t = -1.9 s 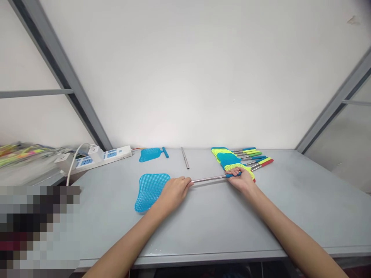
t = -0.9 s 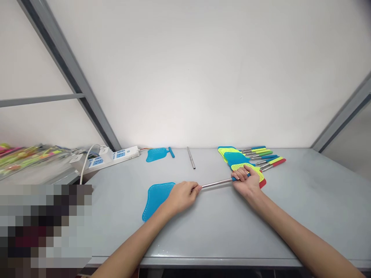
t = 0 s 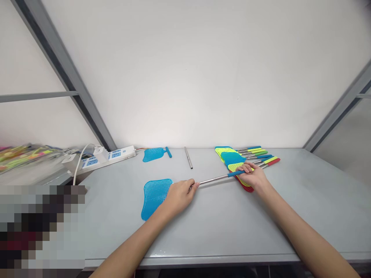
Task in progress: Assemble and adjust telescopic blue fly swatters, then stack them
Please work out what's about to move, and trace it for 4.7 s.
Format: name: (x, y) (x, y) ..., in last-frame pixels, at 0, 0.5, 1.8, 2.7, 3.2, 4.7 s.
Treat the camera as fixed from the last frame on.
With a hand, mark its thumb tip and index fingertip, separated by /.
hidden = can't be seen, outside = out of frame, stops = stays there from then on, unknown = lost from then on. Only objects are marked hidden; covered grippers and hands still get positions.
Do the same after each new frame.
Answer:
blue telescopic fly swatter: (201, 183) (202, 187) (196, 186) (192, 176) (185, 169) (175, 187)
left hand: (198, 183)/(193, 192) (199, 186)/(194, 197) (193, 184)/(188, 195) (190, 178)/(192, 180) (209, 191)/(213, 188) (197, 177)/(205, 195)
right hand: (245, 165)/(252, 168) (246, 164)/(253, 169) (239, 165)/(246, 170) (229, 162)/(224, 168) (231, 161)/(228, 164) (228, 177)/(233, 188)

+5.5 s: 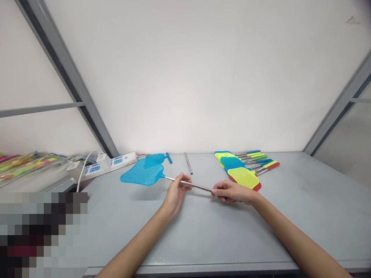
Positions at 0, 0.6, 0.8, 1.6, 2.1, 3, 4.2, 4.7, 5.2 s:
blue telescopic fly swatter: (181, 181) (177, 190) (180, 193) (185, 190) (184, 189) (184, 190) (184, 188) (180, 186) (185, 188)
left hand: (182, 174)/(188, 179) (149, 175)/(158, 182) (152, 176)/(160, 184) (163, 176)/(169, 184) (169, 177)/(170, 179) (171, 177)/(174, 177) (170, 176)/(172, 181) (163, 172)/(171, 172) (169, 172)/(180, 169)
right hand: (214, 191)/(213, 200) (200, 197)/(204, 210) (201, 198)/(206, 212) (209, 194)/(209, 208) (210, 195)/(211, 204) (209, 194)/(211, 204) (209, 193)/(210, 202) (209, 194)/(208, 204) (214, 199)/(219, 206)

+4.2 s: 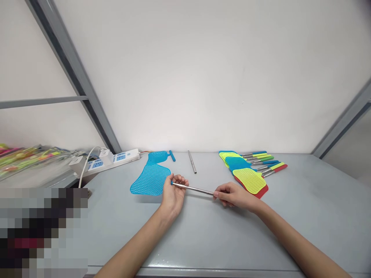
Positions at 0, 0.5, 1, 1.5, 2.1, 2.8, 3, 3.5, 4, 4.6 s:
blue telescopic fly swatter: (188, 188) (185, 186) (190, 187) (191, 193) (192, 200) (189, 187) (187, 184) (184, 181) (184, 180) (193, 178)
left hand: (175, 174)/(176, 179) (167, 170)/(175, 170) (173, 170)/(185, 167) (175, 176)/(188, 178) (180, 185)/(192, 194) (177, 171)/(185, 180) (173, 170)/(181, 178) (166, 170)/(174, 176) (168, 171)/(177, 179) (184, 174)/(183, 187)
right hand: (215, 194)/(215, 203) (215, 194)/(214, 205) (220, 201)/(226, 208) (226, 208)/(232, 214) (226, 210)/(234, 217) (218, 192)/(213, 200) (222, 183)/(215, 191) (230, 171)/(220, 182) (234, 168)/(225, 174) (245, 162)/(237, 164)

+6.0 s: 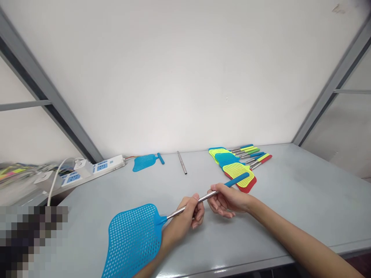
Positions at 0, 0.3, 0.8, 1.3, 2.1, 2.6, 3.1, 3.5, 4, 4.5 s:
blue telescopic fly swatter: (179, 212) (179, 214) (180, 216) (179, 207) (192, 191) (194, 191) (190, 189) (191, 189) (194, 185) (199, 180)
left hand: (200, 195)/(199, 220) (201, 197)/(200, 220) (203, 197)/(200, 224) (201, 191)/(199, 218) (190, 185)/(192, 205) (192, 186)/(194, 207) (186, 184)/(188, 203) (188, 183)/(190, 201) (187, 182)/(195, 199) (203, 194)/(205, 211)
right hand: (211, 188)/(217, 209) (210, 191)/(217, 210) (208, 193)/(216, 216) (206, 189)/(216, 208) (214, 177)/(224, 189) (214, 175)/(222, 189) (213, 176)/(219, 189) (214, 175)/(220, 189) (215, 174)/(220, 187) (216, 172)/(221, 184)

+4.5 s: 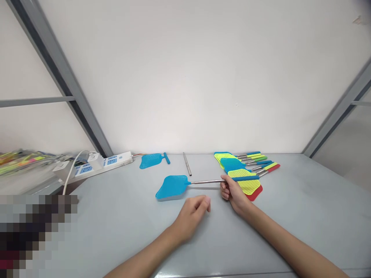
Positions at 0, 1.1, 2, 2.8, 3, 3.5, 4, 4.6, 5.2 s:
blue telescopic fly swatter: (204, 182) (205, 185) (205, 198) (211, 203) (211, 203) (211, 199) (210, 201) (210, 204) (210, 205)
left hand: (208, 197)/(209, 214) (195, 188)/(199, 186) (205, 201)/(200, 211) (208, 204)/(202, 216) (209, 203)/(202, 216) (209, 200)/(204, 213) (208, 202)/(202, 215) (207, 206)/(201, 220) (207, 207)/(200, 221)
right hand: (222, 176)/(226, 188) (226, 175)/(232, 188) (230, 173)/(233, 172) (236, 175)/(242, 184) (235, 174)/(241, 184) (233, 170)/(240, 175) (241, 171)/(246, 172) (245, 174)/(251, 178) (244, 173)/(250, 181)

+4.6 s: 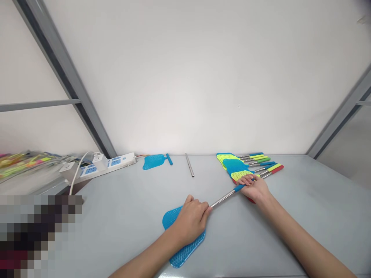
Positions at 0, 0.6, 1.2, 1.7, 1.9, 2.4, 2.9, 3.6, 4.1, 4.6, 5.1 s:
blue telescopic fly swatter: (213, 205) (213, 207) (212, 202) (205, 198) (203, 202) (206, 204) (208, 199) (208, 201) (210, 202) (210, 201) (212, 206)
left hand: (211, 207)/(205, 221) (211, 209)/(204, 222) (210, 203)/(203, 218) (202, 199)/(195, 211) (201, 202)/(193, 213) (204, 204)/(196, 217) (207, 199)/(200, 210) (205, 202)/(198, 213) (209, 203)/(200, 216) (210, 202)/(202, 213) (210, 207)/(202, 220)
right hand: (248, 175)/(254, 179) (248, 175)/(254, 182) (245, 169)/(250, 177) (243, 179)/(248, 182) (244, 183)/(248, 189) (246, 181)/(249, 191) (246, 180)/(246, 180) (246, 180)/(252, 187) (245, 174)/(250, 187) (244, 178)/(245, 178) (244, 181)/(248, 190)

